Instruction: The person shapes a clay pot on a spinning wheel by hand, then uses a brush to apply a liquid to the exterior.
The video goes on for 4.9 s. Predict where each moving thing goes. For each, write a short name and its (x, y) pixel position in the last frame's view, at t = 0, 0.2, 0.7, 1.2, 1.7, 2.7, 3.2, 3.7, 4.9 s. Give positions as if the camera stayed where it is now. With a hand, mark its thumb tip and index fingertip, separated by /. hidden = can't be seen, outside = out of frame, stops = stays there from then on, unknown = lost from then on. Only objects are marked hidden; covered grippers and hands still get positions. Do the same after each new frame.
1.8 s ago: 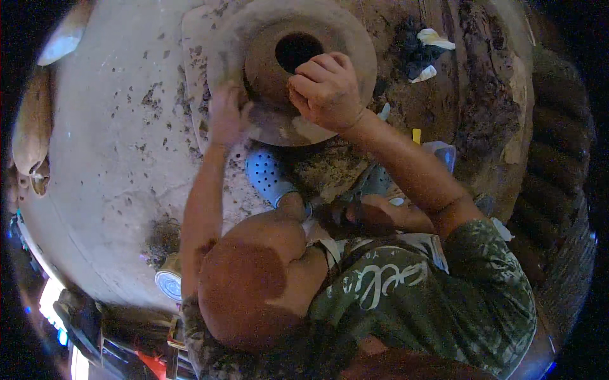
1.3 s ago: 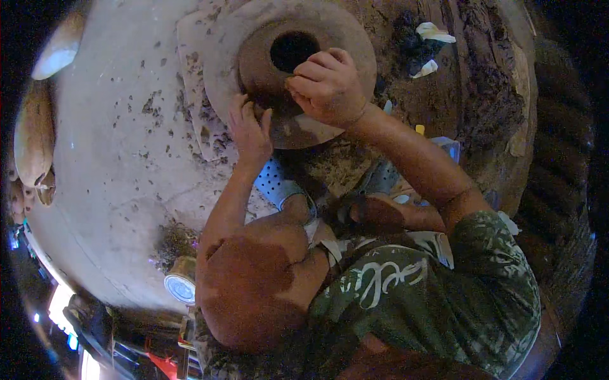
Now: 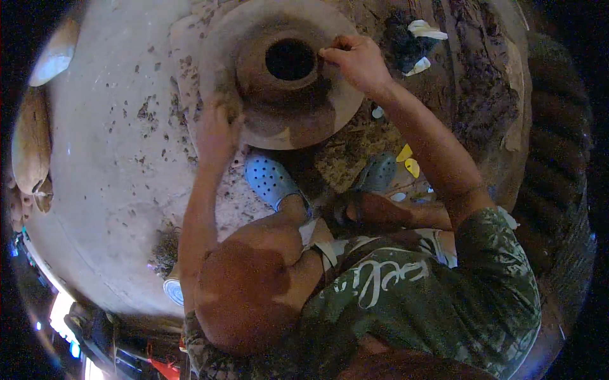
left hand: (243, 117)/(229, 104) (253, 132)/(236, 115) (315, 140)/(299, 132) (284, 123)/(296, 139) (278, 118)/(293, 124) (249, 114)/(235, 97) (269, 123)/(252, 113) (289, 138)/(273, 123) (238, 110)/(223, 94)
right hand: (322, 53)/(329, 54) (323, 56)/(329, 56) (322, 56)/(329, 55) (300, 142)/(299, 127) (310, 144)/(309, 132) (286, 87)/(287, 83) (311, 92)/(305, 86) (279, 51)/(287, 45) (272, 85)/(279, 73)

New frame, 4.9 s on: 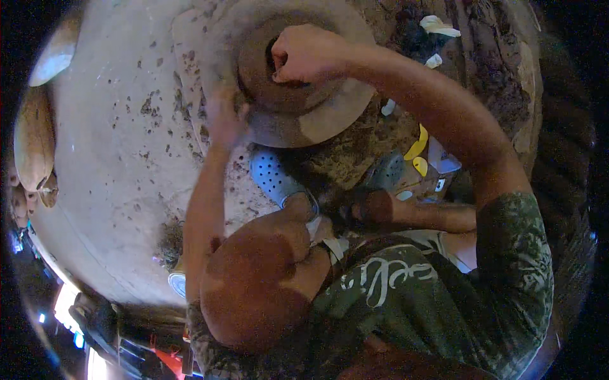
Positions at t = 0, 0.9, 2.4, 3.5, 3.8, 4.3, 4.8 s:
brown clay pot: (284, 63) (284, 62) (298, 55) (300, 55) (298, 57) (296, 61) (293, 56)
left hand: (246, 102)/(230, 86) (243, 80)/(224, 70) (224, 65)/(218, 62) (240, 56)/(245, 57) (240, 58)/(242, 59) (243, 71)/(239, 70) (295, 125)/(283, 122)
right hand: (281, 80)/(288, 67) (305, 15)/(295, 2) (358, 69)/(362, 65) (338, 41)/(338, 36) (336, 44)/(339, 40) (343, 47)/(347, 43) (350, 165)/(346, 148)

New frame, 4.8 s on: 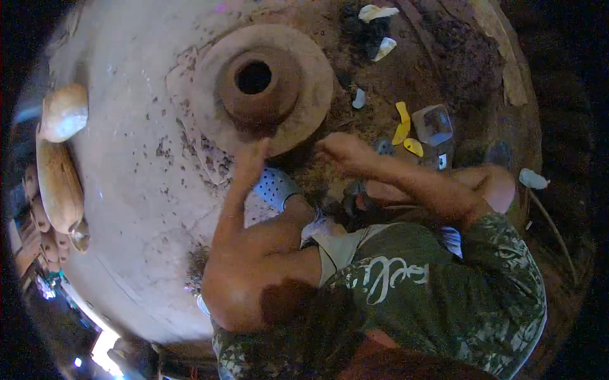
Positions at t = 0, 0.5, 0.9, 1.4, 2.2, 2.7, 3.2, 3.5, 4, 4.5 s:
left hand: (272, 136)/(267, 139) (273, 147)/(241, 130) (295, 147)/(299, 152) (128, 224)/(140, 205) (247, 149)/(230, 129) (245, 146)/(226, 135) (263, 134)/(224, 121) (269, 121)/(223, 114) (274, 118)/(227, 122) (284, 121)/(248, 129)
right hand: (331, 158)/(323, 144) (476, 104)/(481, 87) (441, 129)/(436, 103) (470, 129)/(468, 108) (451, 189)/(452, 177) (432, 169)/(432, 164) (439, 183)/(442, 184) (445, 190)/(450, 193) (450, 194)/(455, 198) (495, 158)/(495, 170)

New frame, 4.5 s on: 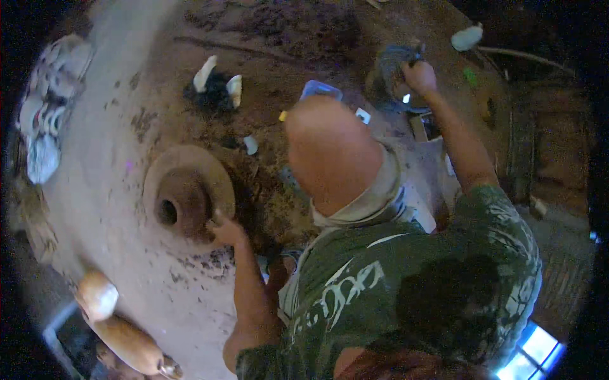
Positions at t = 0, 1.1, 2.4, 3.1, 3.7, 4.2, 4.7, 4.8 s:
brown clay pot: (183, 204) (183, 204) (183, 204) (178, 209) (167, 224) (174, 227) (176, 217) (172, 224)
round pottery wheel: (189, 198) (189, 198) (189, 198) (194, 199) (188, 211) (192, 216) stops
dark-handled paintbrush: (415, 59) (435, 65) (384, 38) (205, 156) (199, 162) (199, 169) (207, 167) (208, 163)
left hand: (220, 207)/(210, 226) (171, 285)/(162, 280) (188, 324)/(176, 320) (215, 237)/(190, 233) (219, 237)/(208, 236) (225, 237)/(211, 230) (244, 230)/(229, 221) (215, 239)/(201, 239)
right hand: (399, 67)/(412, 75) (432, 61)/(427, 57) (384, 37)/(382, 32) (203, 165)/(199, 159) (198, 172)/(196, 166) (197, 177)/(194, 170) (203, 177)/(201, 166) (204, 175)/(203, 163)

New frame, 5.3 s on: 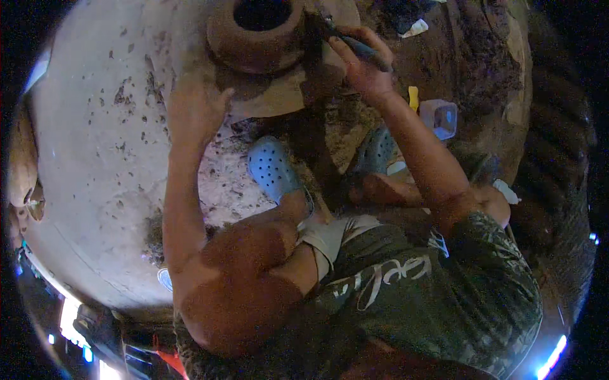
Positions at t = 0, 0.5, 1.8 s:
left hand: (254, 104)/(232, 95) (239, 101)/(216, 83) (312, 132)/(299, 110)

